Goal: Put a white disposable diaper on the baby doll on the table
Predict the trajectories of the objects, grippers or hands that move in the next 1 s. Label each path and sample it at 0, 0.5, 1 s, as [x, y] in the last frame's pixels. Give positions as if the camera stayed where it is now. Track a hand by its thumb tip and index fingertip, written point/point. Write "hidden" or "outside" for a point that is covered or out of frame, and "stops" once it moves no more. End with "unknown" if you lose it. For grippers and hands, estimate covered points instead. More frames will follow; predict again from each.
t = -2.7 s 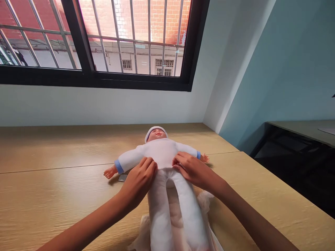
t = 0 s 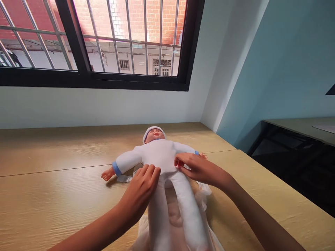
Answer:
left hand: [149, 179]/[156, 184] [151, 179]/[157, 185] [167, 185]/[167, 165]
right hand: [183, 167]/[181, 171] [184, 169]/[183, 174] [181, 168]/[176, 166]

